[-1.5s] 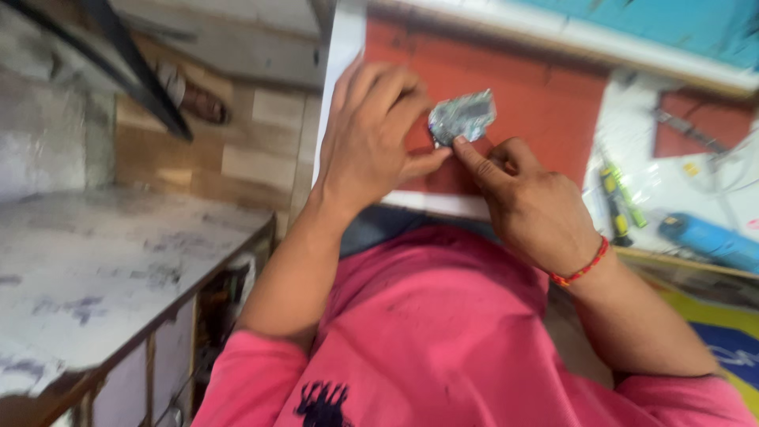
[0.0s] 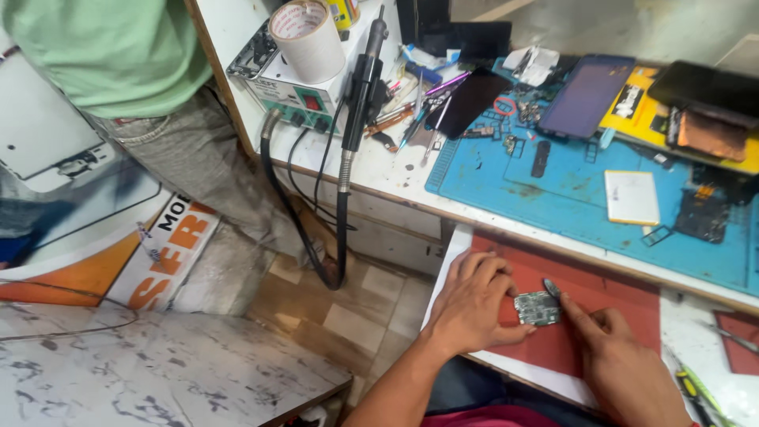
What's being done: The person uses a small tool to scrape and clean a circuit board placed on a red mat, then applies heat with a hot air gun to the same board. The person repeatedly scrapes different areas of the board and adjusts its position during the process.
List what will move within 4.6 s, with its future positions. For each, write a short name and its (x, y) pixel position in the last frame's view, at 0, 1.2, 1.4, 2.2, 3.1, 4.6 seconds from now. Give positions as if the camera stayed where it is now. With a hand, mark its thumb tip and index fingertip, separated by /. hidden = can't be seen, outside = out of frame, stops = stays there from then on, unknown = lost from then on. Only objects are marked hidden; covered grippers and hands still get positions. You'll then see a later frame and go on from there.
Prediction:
purple toothbrush: (559, 297) (553, 297) (536, 310) (532, 308) (550, 292) (543, 305)
right hand: (583, 345)/(563, 297) (577, 338)/(554, 294) (585, 355)/(544, 303) (577, 357)/(537, 308) (574, 340)/(557, 300) (581, 355)/(553, 311)

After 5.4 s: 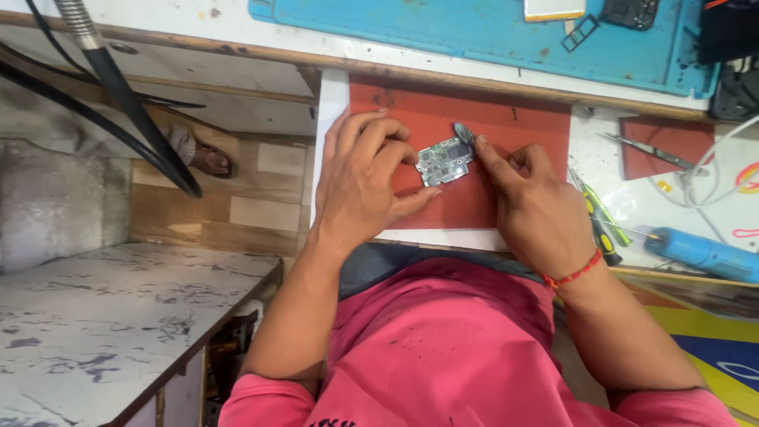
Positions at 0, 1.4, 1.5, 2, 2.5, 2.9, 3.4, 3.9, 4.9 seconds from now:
small phone circuit board: (445, 161) (447, 167) (444, 169) (438, 172) (436, 167) (441, 173) (442, 169) (439, 170) (437, 180)
purple toothbrush: (471, 140) (456, 186) (466, 171) (463, 172) (442, 166) (450, 174) (444, 188) (446, 191) (460, 177)
left hand: (431, 194)/(410, 165) (434, 200)/(414, 149) (435, 196)/(410, 148) (429, 205)/(402, 164) (427, 201)/(404, 159) (434, 197)/(409, 157) (430, 201)/(410, 168) stops
right hand: (505, 192)/(483, 151) (476, 215)/(462, 178) (485, 209)/(472, 170) (479, 205)/(468, 171) (468, 197)/(451, 161) (481, 197)/(458, 158) (486, 222)/(454, 183) (493, 228)/(456, 188) (485, 220)/(462, 171)

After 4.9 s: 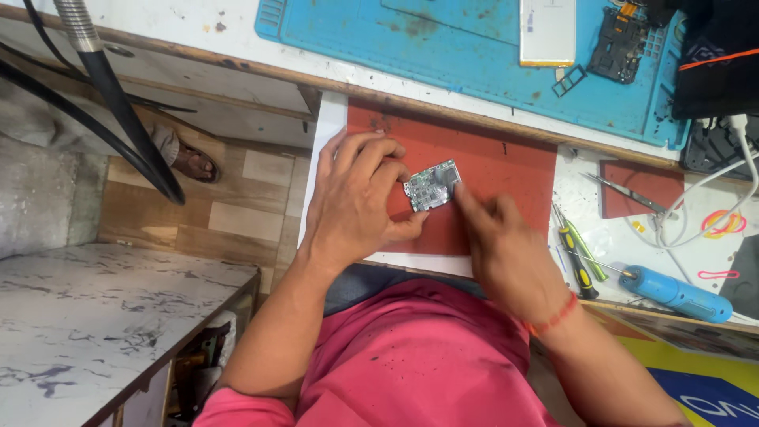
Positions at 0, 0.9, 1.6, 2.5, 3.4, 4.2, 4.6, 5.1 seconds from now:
small phone circuit board: (432, 186) (432, 173) (427, 170) (426, 173) (425, 180) (429, 173) (429, 173) (424, 168)
purple toothbrush: (453, 185) (425, 186) (433, 186) (426, 175) (452, 177) (430, 190) (408, 218) (422, 209)
left hand: (418, 209)/(401, 174) (419, 210)/(405, 155) (419, 208)/(405, 164) (415, 205)/(397, 171) (416, 211)/(400, 173) (425, 209)/(409, 179) (411, 191)/(430, 195) (409, 234)/(417, 207)
right hand: (475, 229)/(456, 179) (473, 233)/(438, 190) (463, 221)/(448, 186) (468, 217)/(435, 179) (484, 238)/(464, 187) (443, 207)/(437, 192) (457, 193)/(457, 154) (458, 167)/(440, 168)

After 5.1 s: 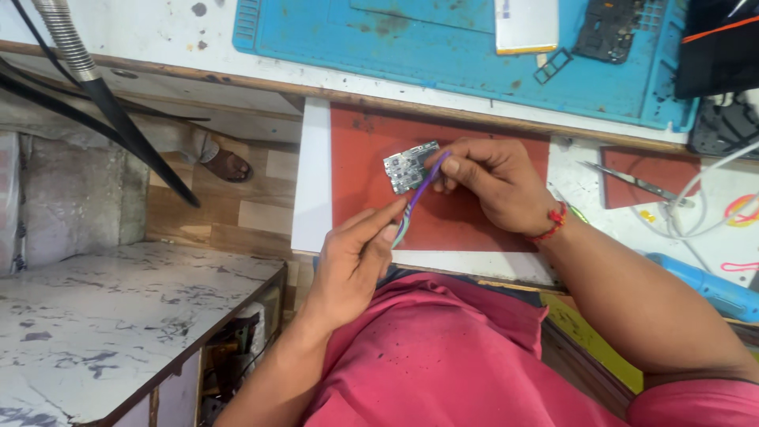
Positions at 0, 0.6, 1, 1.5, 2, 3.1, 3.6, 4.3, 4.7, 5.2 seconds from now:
purple toothbrush: (410, 209) (396, 202) (388, 200) (403, 191) (397, 197) (412, 195) (400, 198) (399, 201) (404, 206) (398, 202)
left hand: (395, 235)/(407, 207) (377, 235)/(392, 198) (366, 230)/(384, 198) (384, 214)/(396, 189) (385, 230)/(395, 201) (401, 226)/(406, 203) (393, 228)/(398, 207) (387, 231)/(390, 208) (394, 232)/(388, 217) (381, 234)/(384, 203)
right hand: (446, 164)/(429, 167) (431, 201)/(428, 141) (436, 184)/(421, 139) (448, 169)/(436, 115) (454, 167)/(438, 133) (457, 161)/(441, 130) (453, 166)/(434, 135) (444, 167)/(429, 136) (445, 167)/(431, 136) (437, 177)/(427, 135)

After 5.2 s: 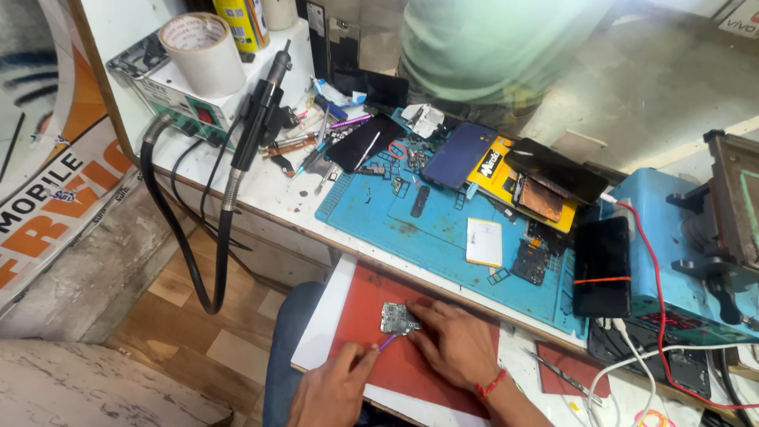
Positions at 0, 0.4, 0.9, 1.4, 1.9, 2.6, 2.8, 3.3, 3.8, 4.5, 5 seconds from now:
small phone circuit board: (400, 318) (397, 325) (388, 317) (392, 328) (390, 326) (389, 332) (393, 328) (392, 330) (391, 329) (392, 333) (399, 326)
purple toothbrush: (384, 345) (369, 336) (385, 349) (369, 338) (381, 352) (372, 355) (381, 351) (377, 346) stops
left hand: (365, 368)/(374, 343) (352, 365)/(367, 335) (357, 370)/(373, 344) (348, 363)/(363, 335) (365, 371)/(376, 348) (356, 377)/(364, 355) (367, 377)/(375, 355) (364, 376)/(377, 350) (363, 377)/(372, 349) (354, 384)/(365, 352) (359, 381)/(368, 352)
right hand: (417, 332)/(415, 302) (416, 326)/(412, 301) (413, 330)/(407, 305) (413, 333)/(408, 310) (413, 332)/(409, 307) (414, 344)/(407, 311) (416, 341)/(410, 309) (414, 337)/(409, 312) (413, 339)/(408, 313) (413, 341)/(410, 318) (419, 336)/(414, 314)

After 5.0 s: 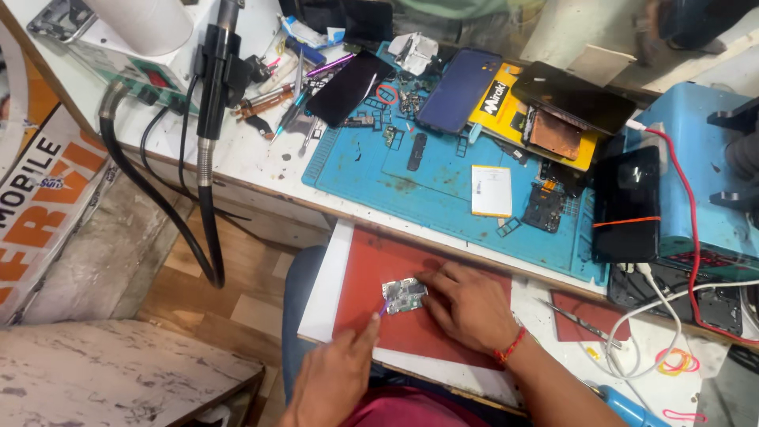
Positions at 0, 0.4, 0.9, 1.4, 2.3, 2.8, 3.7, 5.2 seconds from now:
small phone circuit board: (404, 294) (396, 304) stops
purple toothbrush: (383, 308) (374, 316) (384, 329) (382, 329) (391, 338) (392, 328) (405, 334) (451, 273)
left hand: (369, 351)/(376, 321) (352, 360)/(370, 328) (351, 360)/(371, 326) (357, 368)/(374, 330) (365, 370)/(380, 334) (387, 331)/(393, 317) (388, 325)/(378, 291) (389, 328)/(370, 301)
right hand: (426, 301)/(420, 280) (420, 308)/(412, 283) (417, 307)/(412, 286) (417, 310)/(410, 288) (417, 311)/(410, 288) (399, 343)/(400, 318) (430, 359)/(416, 314) (470, 323)/(460, 286)

